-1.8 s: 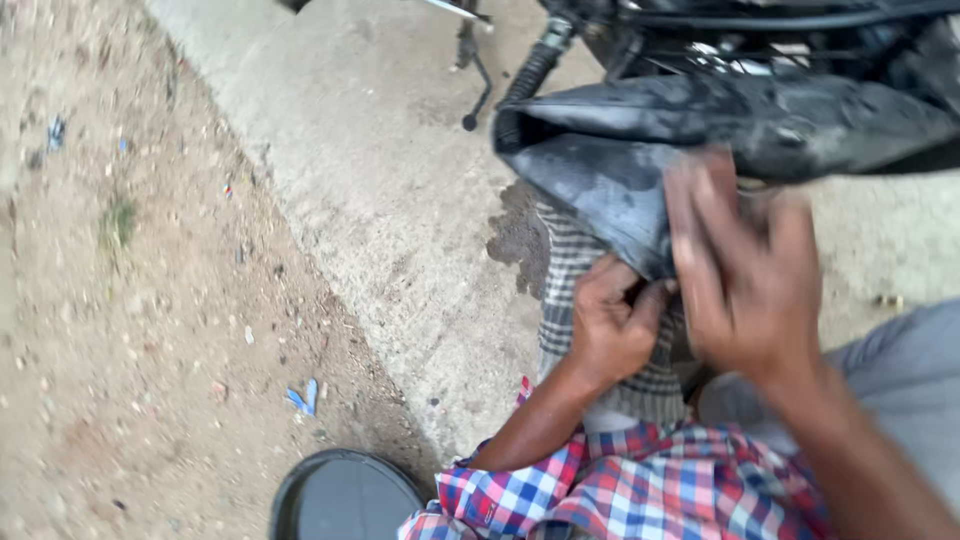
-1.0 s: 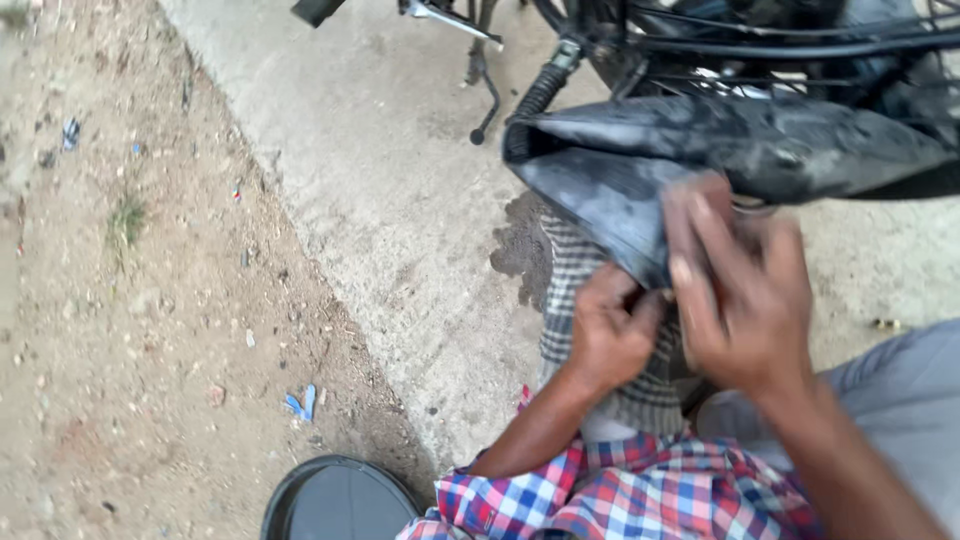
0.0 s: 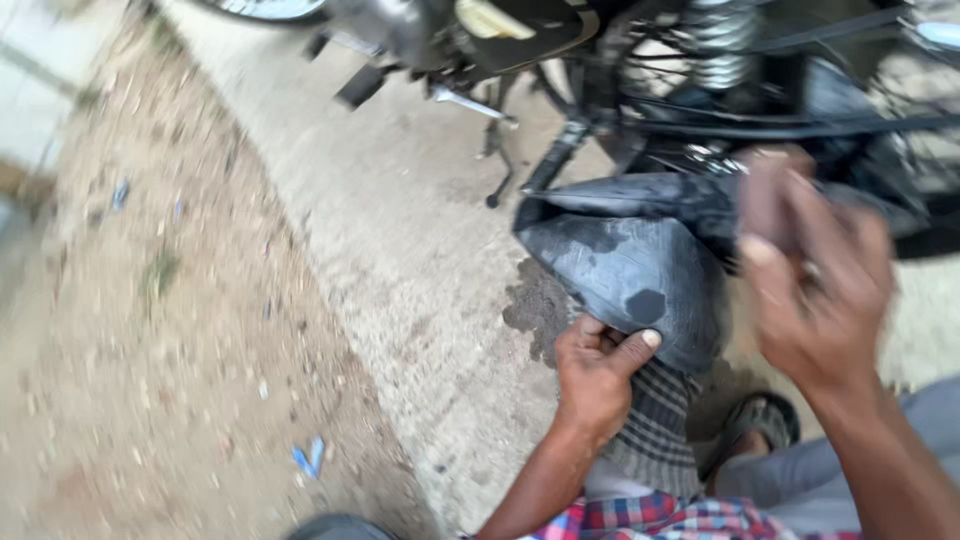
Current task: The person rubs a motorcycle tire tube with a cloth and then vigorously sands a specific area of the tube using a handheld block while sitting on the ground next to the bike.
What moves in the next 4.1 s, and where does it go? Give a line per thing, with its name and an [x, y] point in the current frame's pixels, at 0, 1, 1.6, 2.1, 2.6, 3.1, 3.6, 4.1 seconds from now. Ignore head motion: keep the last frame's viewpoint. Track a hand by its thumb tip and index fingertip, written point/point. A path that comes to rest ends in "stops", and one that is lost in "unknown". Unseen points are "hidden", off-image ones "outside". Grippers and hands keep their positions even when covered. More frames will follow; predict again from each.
reddish-brown sanding block: [773, 207] [726, 362] [667, 229] [690, 176] [771, 212] [817, 294] [721, 371] [721, 309]
grey-black rubber inner tube: [660, 234] [693, 231] [614, 219] [636, 214] [672, 216] [706, 222] [690, 245] [686, 232]
left hand: [660, 323]/[656, 302] [680, 351]/[687, 339] [669, 339]/[672, 331] [661, 325]/[666, 315] [667, 322]/[673, 307] [680, 342]/[675, 312] [682, 362]/[690, 350] [681, 359]/[686, 358]
right hand: [738, 239]/[775, 186] [731, 356]/[752, 306] [676, 281]/[685, 235] [686, 247]/[701, 195] [726, 250]/[757, 198] [793, 298]/[842, 251] [707, 384]/[737, 332] [713, 343]/[739, 294]

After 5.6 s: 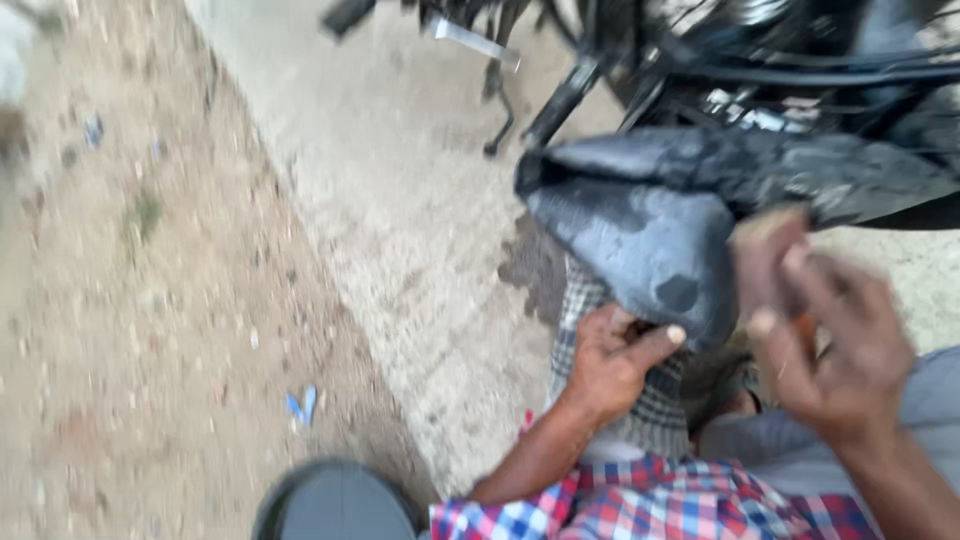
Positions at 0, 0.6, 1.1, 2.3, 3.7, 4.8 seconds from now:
reddish-brown sanding block: [773, 273] [720, 272] [643, 228] [723, 321] [726, 317] [762, 188]
grey-black rubber inner tube: [682, 202] [690, 194] [664, 164] [692, 184] [681, 182] [675, 202]
left hand: [676, 322]/[679, 299] [687, 328]/[692, 312] [678, 324]/[683, 312] [686, 322]/[691, 303] [677, 323]/[680, 297] [690, 340]/[697, 319]
right hand: [753, 297]/[782, 240] [713, 316]/[719, 262] [671, 294]/[664, 238] [716, 331]/[737, 276] [743, 316]/[771, 289] [749, 274]/[778, 228]

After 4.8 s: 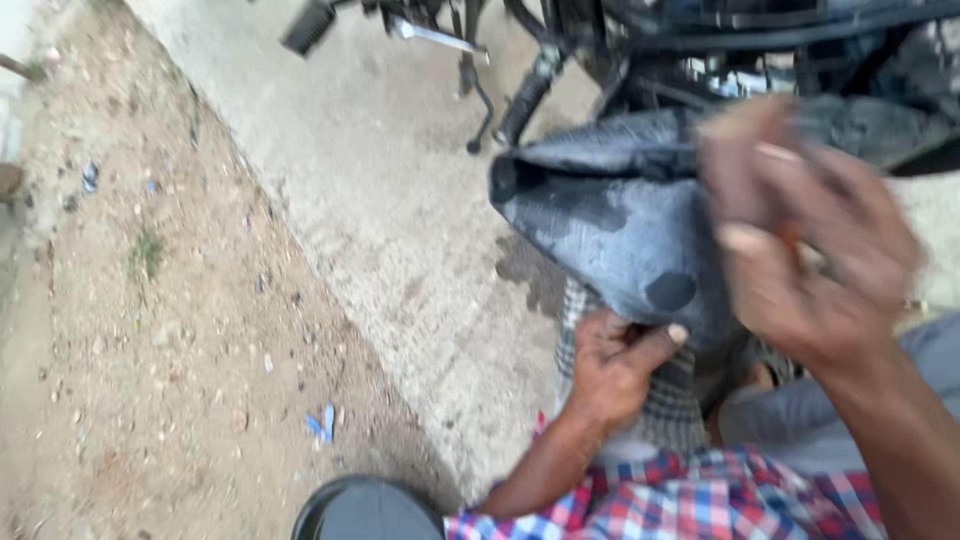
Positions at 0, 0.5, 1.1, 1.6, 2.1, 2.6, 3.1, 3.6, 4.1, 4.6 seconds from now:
reddish-brown sanding block: [750, 172] [753, 256] [720, 257] [713, 213] [689, 271] [682, 249] [683, 176] [777, 193] [775, 302] [707, 319]
grey-black rubber inner tube: [660, 191] [662, 203] [632, 185] [627, 198] [635, 184] [629, 170] [616, 153] [673, 193] [689, 217] [662, 196]
left hand: [683, 336]/[689, 313] [671, 331]/[675, 309] [653, 317]/[643, 292] [654, 316]/[656, 296] [648, 314]/[652, 296] [650, 301]/[660, 286] [671, 302]/[677, 297] [685, 318]/[687, 311] [677, 332]/[679, 313] [668, 328]/[670, 304]
right hand: [740, 266]/[769, 216] [724, 297]/[746, 238] [732, 301]/[755, 241] [682, 276]/[698, 209] [694, 282]/[712, 216] [671, 292]/[680, 234] [699, 238]/[718, 177] [746, 251]/[783, 191] [735, 303]/[772, 255] [715, 321]/[738, 268]

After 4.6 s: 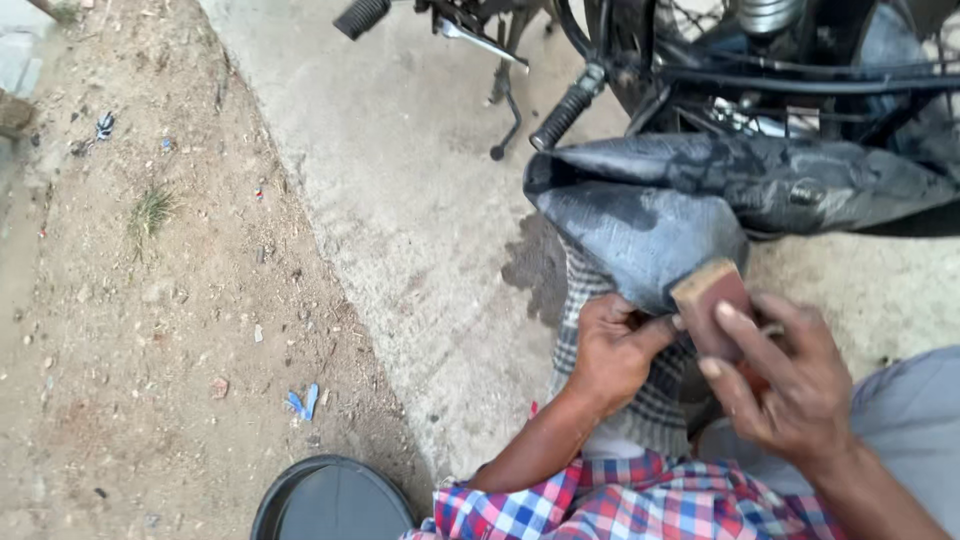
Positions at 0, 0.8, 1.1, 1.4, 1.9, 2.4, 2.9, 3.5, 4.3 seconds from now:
reddish-brown sanding block: [718, 318] [726, 277] [623, 184] [673, 224] [709, 184] [732, 328] [755, 337] [667, 192] [698, 210]
grey-black rubber inner tube: [684, 202] [661, 202] [574, 219] [663, 151] [641, 192] [693, 193] [716, 210] [612, 212] [638, 173]
left hand: [678, 328]/[683, 305] [667, 320]/[664, 294] [683, 314]/[685, 294] [693, 321]/[696, 297] [698, 341]/[703, 323] [686, 331]/[686, 316] [697, 342]/[704, 325] [678, 320]/[686, 309] [672, 310]/[677, 300]
right hand: [725, 321]/[752, 271] [716, 300]/[730, 242] [650, 258]/[642, 206] [692, 285]/[691, 226] [719, 259]/[746, 201] [724, 360]/[752, 311] [721, 360]/[747, 311] [686, 262]/[700, 213] [695, 271]/[713, 216]

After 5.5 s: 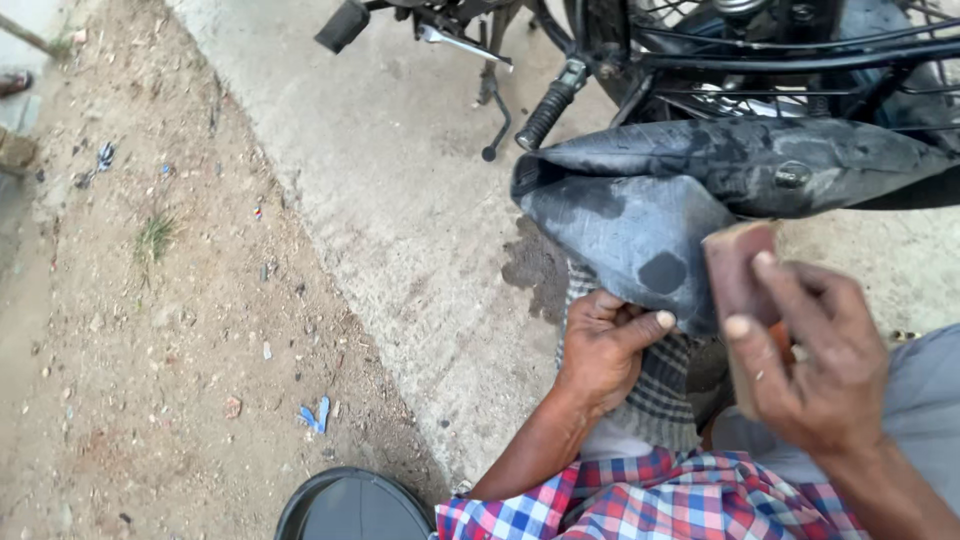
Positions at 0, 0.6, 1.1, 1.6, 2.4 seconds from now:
reddish-brown sanding block: [746, 285] [707, 299] [714, 257] [756, 181] [755, 246]
grey-black rubber inner tube: [665, 189] [675, 169] [678, 183] [671, 212] [667, 217]
left hand: [668, 321]/[666, 300] [673, 314]/[679, 301] [688, 330]/[687, 329] [677, 339]/[670, 310] [562, 264]/[553, 245]
right hand: [738, 314]/[773, 260] [700, 314]/[724, 253] [712, 299]/[730, 240] [736, 256]/[771, 197] [756, 263]/[778, 212]

